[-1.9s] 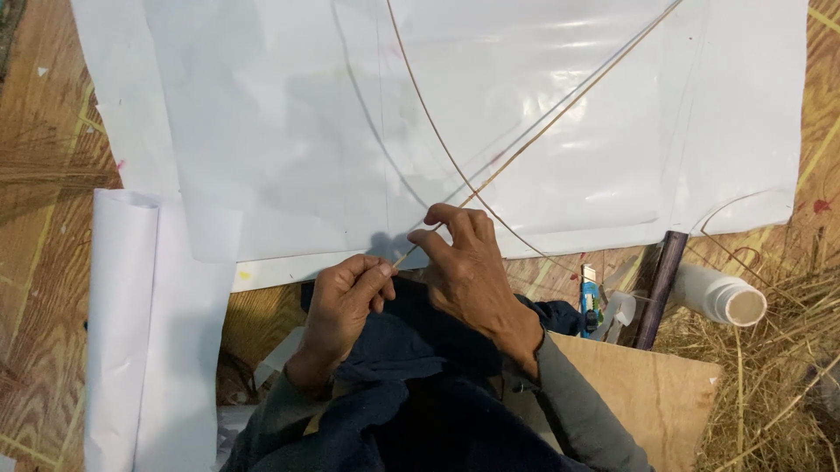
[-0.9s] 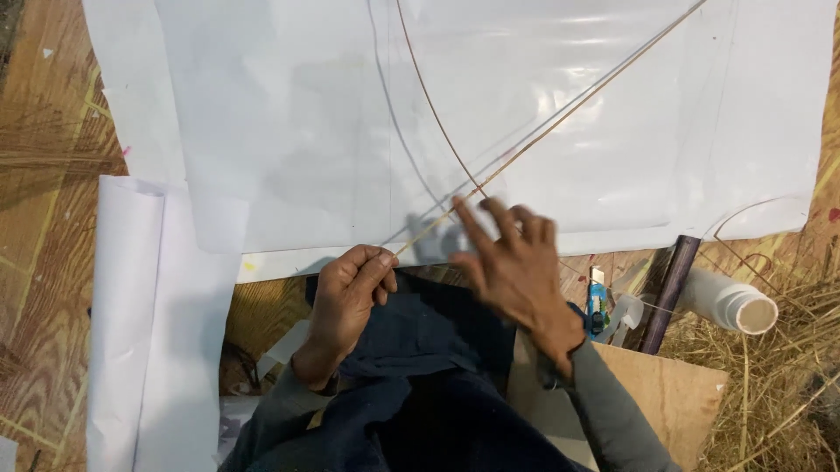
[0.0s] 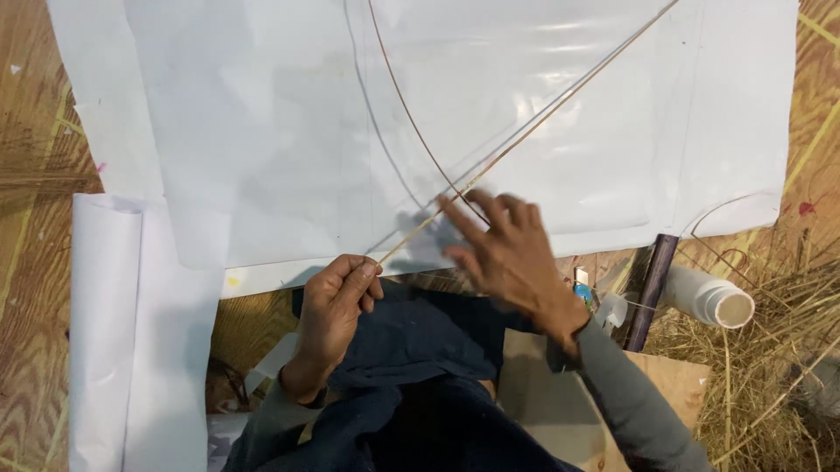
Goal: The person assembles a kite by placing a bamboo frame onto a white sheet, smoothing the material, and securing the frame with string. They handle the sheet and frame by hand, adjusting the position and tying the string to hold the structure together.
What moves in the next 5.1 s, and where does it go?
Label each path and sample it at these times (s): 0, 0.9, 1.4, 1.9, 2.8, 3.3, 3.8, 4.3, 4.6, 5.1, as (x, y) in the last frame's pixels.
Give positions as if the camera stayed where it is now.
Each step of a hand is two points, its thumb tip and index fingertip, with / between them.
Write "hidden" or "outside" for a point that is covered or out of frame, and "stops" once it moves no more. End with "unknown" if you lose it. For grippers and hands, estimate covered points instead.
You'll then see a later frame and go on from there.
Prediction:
bamboo kite frame: (528, 134) (542, 130) (544, 132) (550, 129) (541, 133) (538, 134) (538, 134) (531, 137) (533, 134) (543, 138)
right hand: (443, 252)/(440, 200) (492, 213)/(465, 189) (563, 194)/(554, 119) (565, 184)/(553, 126) (509, 208)/(497, 168) (390, 314)/(380, 261) (509, 186)/(513, 143) (404, 291)/(398, 243) (457, 237)/(425, 211) (454, 250)/(418, 227)

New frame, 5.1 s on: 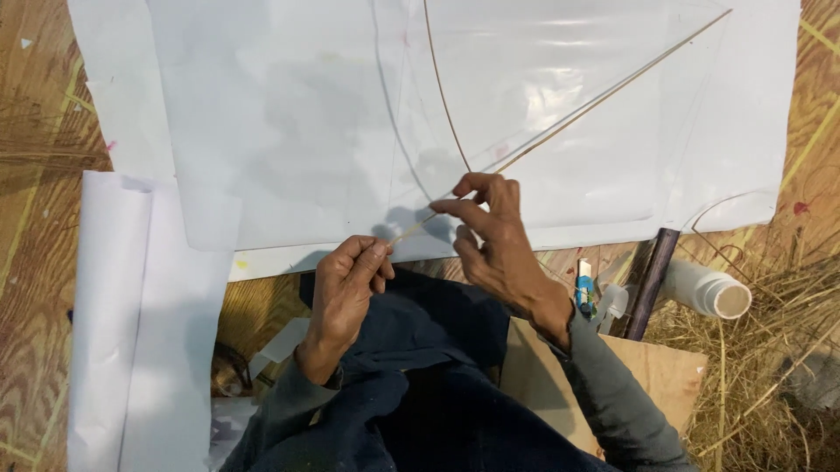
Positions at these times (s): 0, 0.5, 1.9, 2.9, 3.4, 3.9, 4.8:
bamboo kite frame: (559, 128) (563, 126) (556, 127) (557, 125) (564, 123) (552, 133) outside
left hand: (376, 245)/(394, 255) (380, 245)/(393, 255) (376, 243)/(389, 253) (370, 242)/(388, 251) (371, 244)/(389, 253) (376, 252)/(390, 257) (234, 218)/(258, 204)
right hand: (468, 236)/(434, 212) (504, 210)/(504, 162) (587, 130)/(594, 91) (591, 129)/(605, 91) (392, 293)/(386, 241) (607, 139)/(628, 112) (613, 8)/outside

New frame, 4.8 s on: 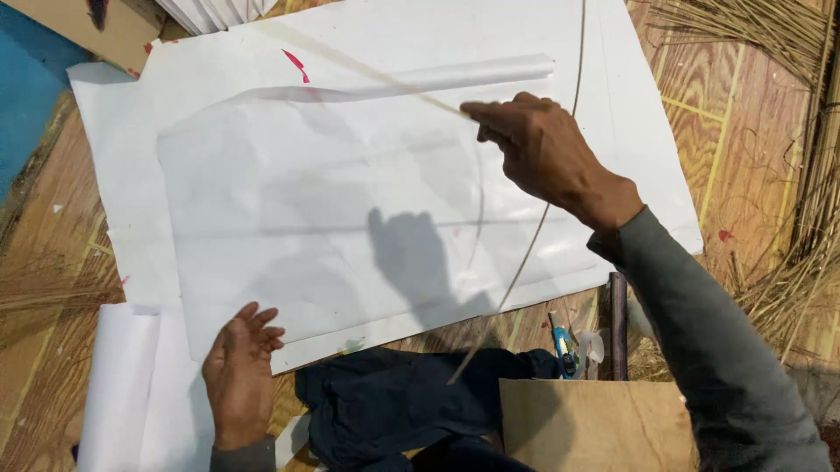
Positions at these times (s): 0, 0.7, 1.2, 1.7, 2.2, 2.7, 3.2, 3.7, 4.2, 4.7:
bamboo kite frame: (459, 113) (469, 251) (474, 243) (491, 244) (488, 250) (487, 249) (483, 248) stops
left hand: (235, 321)/(256, 306) (331, 348)/(346, 353) (340, 357)/(344, 355) (353, 366)/(361, 359) (344, 389)/(350, 384) (337, 389)/(342, 397) (330, 380)/(340, 391) (326, 382)/(336, 385) (331, 378)/(340, 384) (331, 371)/(344, 384)
right hand: (499, 124)/(467, 103) (494, 231)/(476, 231) (683, 316)/(708, 304) (648, 348)/(693, 294) (649, 341)/(681, 336) (674, 319)/(681, 307) (525, 274)/(505, 244) (510, 281)/(489, 252) (529, 277)/(499, 240) (481, 284)/(465, 258)

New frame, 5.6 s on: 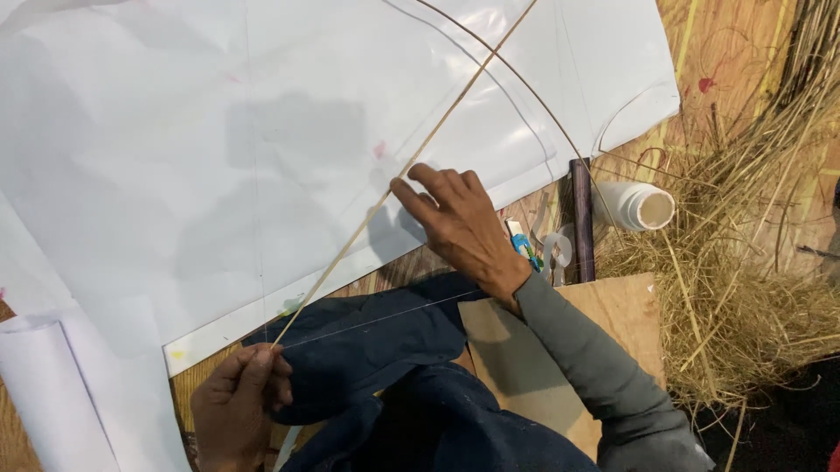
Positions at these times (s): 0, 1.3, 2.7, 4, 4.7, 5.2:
bamboo kite frame: (409, 164) (408, 162) (410, 163) (417, 162) (413, 152) (398, 150)
left hand: (264, 350)/(280, 352) (266, 344)/(280, 353) (264, 344)/(280, 352) (269, 343)/(289, 354) (272, 311)/(289, 316) (243, 316)/(258, 316)
right hand: (444, 199)/(399, 182) (377, 272)/(356, 227) (461, 131)/(464, 87) (477, 122)/(481, 82) (642, 210)/(659, 189) (596, 238)/(639, 224)

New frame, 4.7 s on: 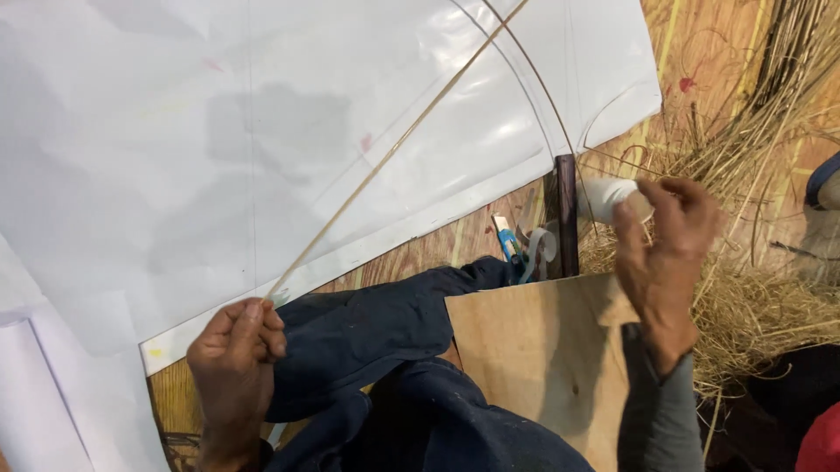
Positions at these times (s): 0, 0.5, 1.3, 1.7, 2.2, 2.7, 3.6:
bamboo kite frame: (399, 143) (384, 141) (410, 134) (392, 118) (402, 119) (413, 120) (413, 117)
left hand: (255, 304)/(273, 309) (225, 309)/(240, 309) (253, 302)/(271, 301) (247, 291)/(267, 292) (268, 288)/(289, 285) (293, 290)/(311, 292) (298, 292)/(316, 289)
right hand: (624, 202)/(641, 182) (580, 230)/(621, 217) (608, 245)/(624, 198) (598, 232)/(622, 215) (616, 246)/(637, 212) (430, 277)/(425, 224) (397, 200)/(394, 152)

